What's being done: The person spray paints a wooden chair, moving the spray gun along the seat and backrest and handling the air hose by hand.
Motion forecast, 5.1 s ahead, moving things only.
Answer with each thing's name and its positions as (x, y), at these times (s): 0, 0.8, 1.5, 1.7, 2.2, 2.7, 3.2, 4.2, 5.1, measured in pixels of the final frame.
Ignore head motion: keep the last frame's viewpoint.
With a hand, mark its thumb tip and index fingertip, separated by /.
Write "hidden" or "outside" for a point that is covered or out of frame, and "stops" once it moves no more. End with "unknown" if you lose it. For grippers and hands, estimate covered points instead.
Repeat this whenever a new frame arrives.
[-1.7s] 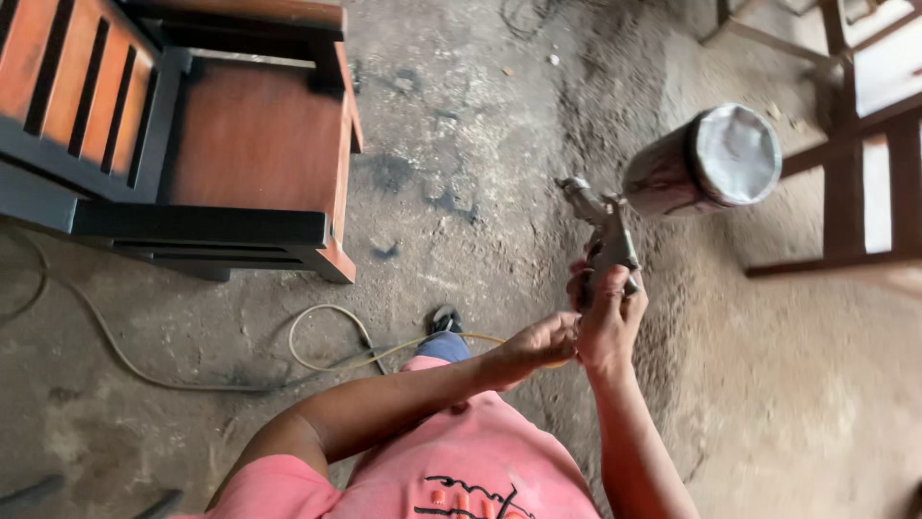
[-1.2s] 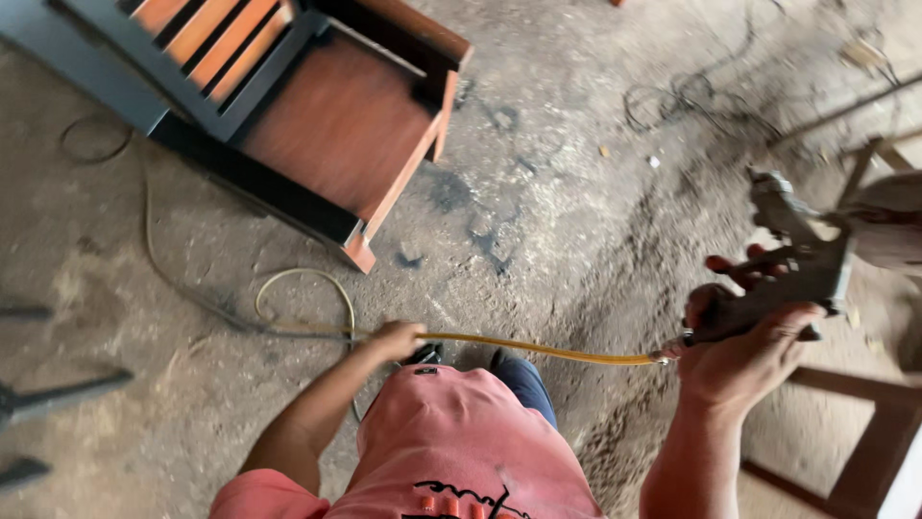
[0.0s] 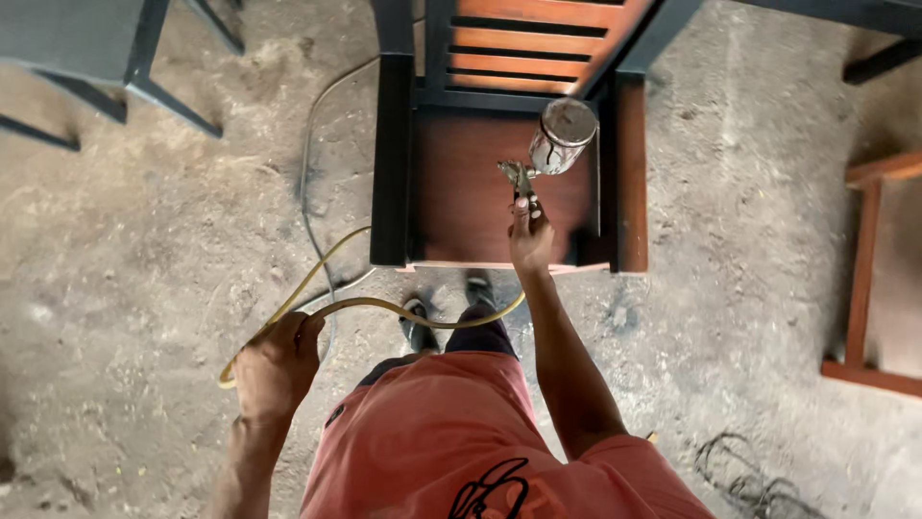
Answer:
metal spray gun with paint cup: (530, 173) (543, 121) (526, 111) (497, 106) (544, 118) (609, 125) (638, 96) (623, 116) (631, 119)
long yellow air hose: (353, 301) (426, 233) (424, 224) (421, 228) (450, 224) (484, 211) (514, 210) (520, 209) (403, 159)
left hand: (319, 319)/(307, 329) (404, 248)/(393, 262) (405, 237)/(393, 252) (404, 241)/(392, 255) (432, 231)/(419, 247) (465, 220)/(453, 228) (502, 214)/(487, 217) (503, 212)/(489, 217) (372, 162)/(362, 164)
right hand: (523, 200)/(514, 209) (536, 134)/(541, 145) (520, 127)/(523, 140) (492, 124)/(497, 136) (535, 133)/(540, 146) (595, 135)/(596, 147) (631, 123)/(640, 131) (619, 134)/(623, 143) (637, 124)/(601, 134)

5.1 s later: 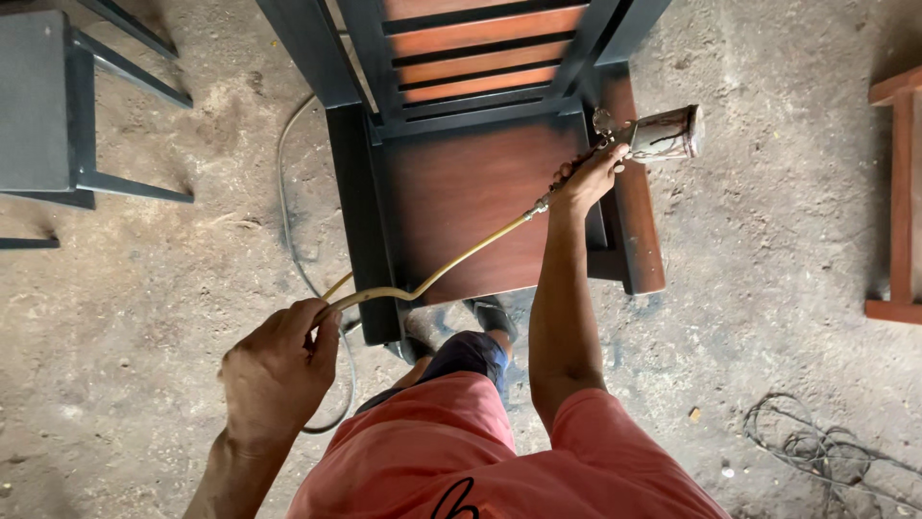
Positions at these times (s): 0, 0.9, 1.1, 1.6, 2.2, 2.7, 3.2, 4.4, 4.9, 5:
metal spray gun with paint cup: (622, 140) (640, 122) (614, 141) (606, 132) (507, 159) (469, 164) (585, 139) (577, 124) (507, 118) (481, 120)
long yellow air hose: (367, 294) (371, 290) (371, 291) (405, 310) (408, 332) (415, 330) (434, 310) (423, 305) (412, 307) (405, 306)
left hand: (333, 312)/(322, 314) (347, 302)/(335, 306) (349, 300)/(338, 301) (379, 318)/(367, 324) (396, 343)/(381, 347) (404, 343)/(387, 350) (421, 336)/(397, 338) (414, 324)/(394, 326) (392, 317)/(381, 326) (386, 314)/(375, 323)
right hand: (630, 146)/(591, 160) (638, 129)/(598, 141) (615, 148)/(582, 167) (590, 161)/(577, 165) (498, 190)/(499, 190) (465, 197)/(476, 190) (569, 158)/(575, 169) (565, 143)/(572, 153) (499, 141)/(507, 151) (476, 144)/(486, 155)

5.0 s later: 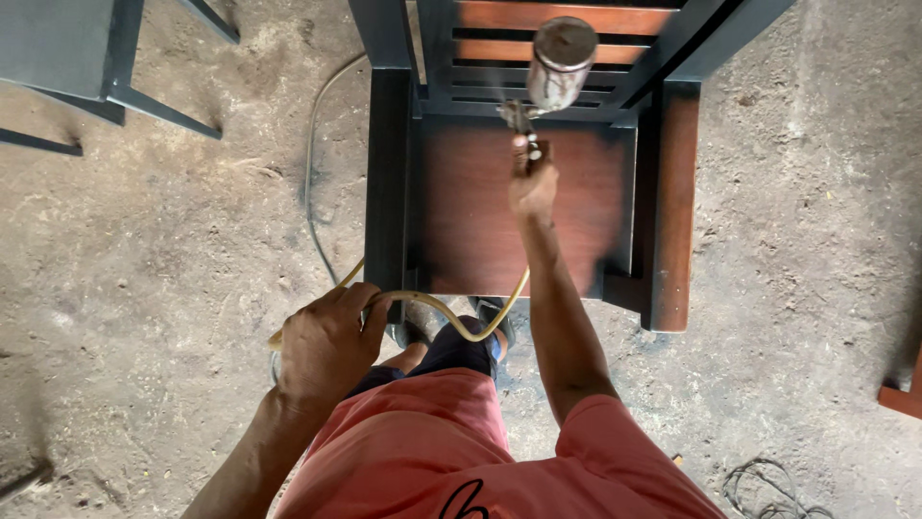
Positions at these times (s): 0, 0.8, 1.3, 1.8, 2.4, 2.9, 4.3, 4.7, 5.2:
metal spray gun with paint cup: (527, 114) (652, 126) (519, 119) (597, 116) (590, 93) (525, 59) (490, 113) (619, 109) (609, 93)
long yellow air hose: (408, 296) (454, 294) (429, 301) (438, 298) (425, 286) (432, 280) (445, 287) (455, 291) (430, 282)
left hand: (385, 300)/(371, 307) (423, 304)/(414, 305) (403, 306)/(390, 312) (414, 304)/(402, 308) (397, 291)/(386, 298) (401, 286)/(392, 283) (419, 291)/(407, 296) (426, 297)/(411, 300) (405, 289)/(388, 293)
right hand: (518, 138)/(525, 152) (630, 145)/(633, 157) (510, 150)/(518, 155) (579, 145)/(584, 156) (579, 116)/(587, 126) (520, 88)/(525, 109) (487, 160)/(500, 147) (599, 147)/(606, 153) (590, 131)/(595, 135)

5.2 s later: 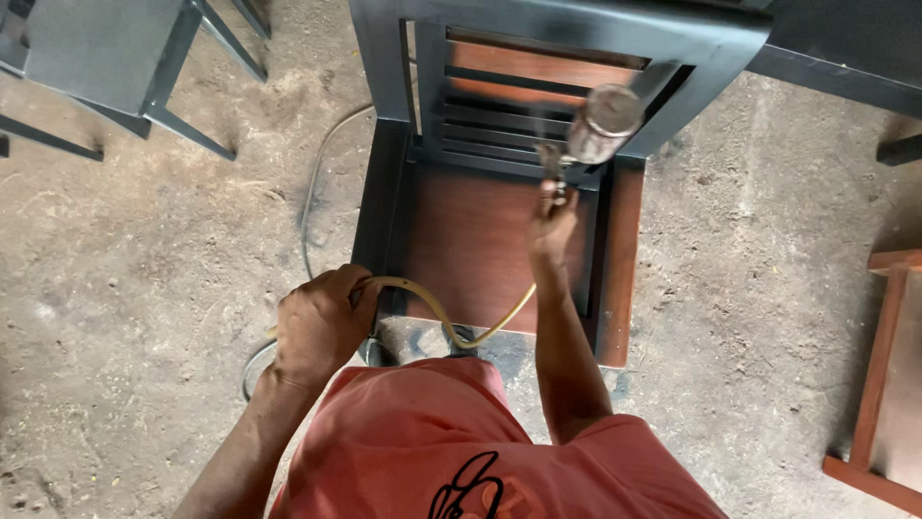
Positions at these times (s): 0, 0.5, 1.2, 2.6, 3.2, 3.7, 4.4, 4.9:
metal spray gun with paint cup: (565, 159) (523, 148) (613, 128) (582, 134) (556, 121) (660, 124) (565, 42) (706, 73)
long yellow air hose: (396, 283) (402, 284) (405, 274) (407, 278) (401, 277) (411, 274) (404, 275) (442, 280)
left hand: (376, 285)/(362, 287) (380, 286)/(369, 284) (387, 278)/(375, 281) (388, 281)/(377, 280) (381, 282)/(371, 281) (392, 278)/(380, 274) (380, 277)/(372, 278) (415, 280)/(401, 284)
right hand: (547, 186)/(554, 190) (509, 178)/(519, 183) (602, 148)/(600, 163) (567, 158)/(569, 163) (540, 150)/(547, 155) (638, 137)/(638, 158) (570, 61)/(558, 97) (718, 79)/(686, 128)

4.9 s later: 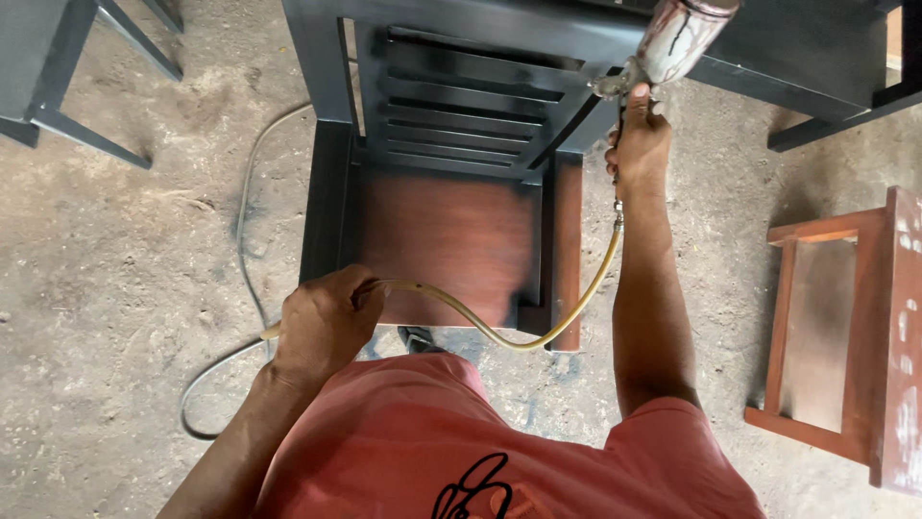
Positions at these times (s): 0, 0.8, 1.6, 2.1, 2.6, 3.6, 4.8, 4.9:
metal spray gun with paint cup: (635, 76) (440, 111) (574, 6) outside outside (458, 56) (522, 363) (502, 379)
long yellow air hose: (408, 284) (373, 297) (345, 283) (322, 275) (409, 258) (348, 279) (343, 499) outside
left hand: (380, 287)/(366, 292) (355, 303)/(341, 304) (322, 293)/(315, 292) (289, 287)/(281, 277) (379, 262)/(372, 255) (319, 285)/(308, 280) (313, 514)/(312, 518) outside
right hand: (646, 82)/(620, 127) (438, 150)/(443, 148) (580, 29)/(559, 71) outside outside/(649, 30) (476, 92)/(462, 117) (513, 403)/(504, 390) (491, 418)/(482, 408)

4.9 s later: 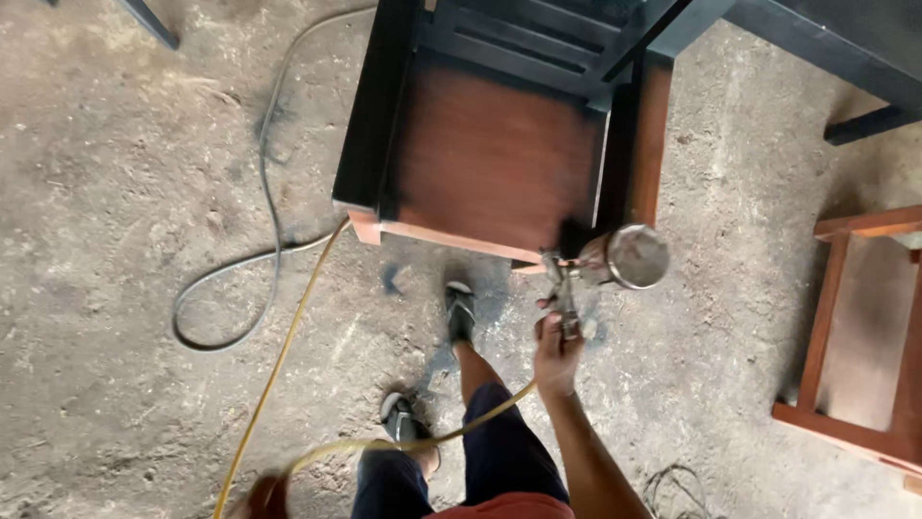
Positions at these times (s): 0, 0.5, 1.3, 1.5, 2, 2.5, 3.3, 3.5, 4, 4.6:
metal spray gun with paint cup: (572, 268) (568, 256) (571, 114) (540, 106) (478, 83) (574, 120) (573, 107) (596, 117) (493, 91) (602, 121)
long yellow air hose: (343, 445) (405, 410) (455, 209) (453, 205) (442, 201) (457, 203) (474, 192) (481, 193) (472, 185) (500, 175)
left hand: (318, 451)/(316, 458) (366, 423)/(360, 429) (436, 218)/(428, 224) (437, 213)/(427, 217) (427, 210)/(419, 215) (443, 210)/(435, 217) (461, 196)/(453, 203) (469, 197)/(460, 204) (460, 187)/(451, 194) (485, 175)/(476, 180)
right hand: (556, 310)/(541, 305) (556, 291)/(541, 291) (558, 135)/(555, 138) (530, 130)/(526, 137) (470, 113)/(475, 116) (559, 132)/(563, 141) (556, 122)/(563, 133) (574, 126)/(585, 138) (487, 115)/(484, 126) (575, 137)/(581, 141)

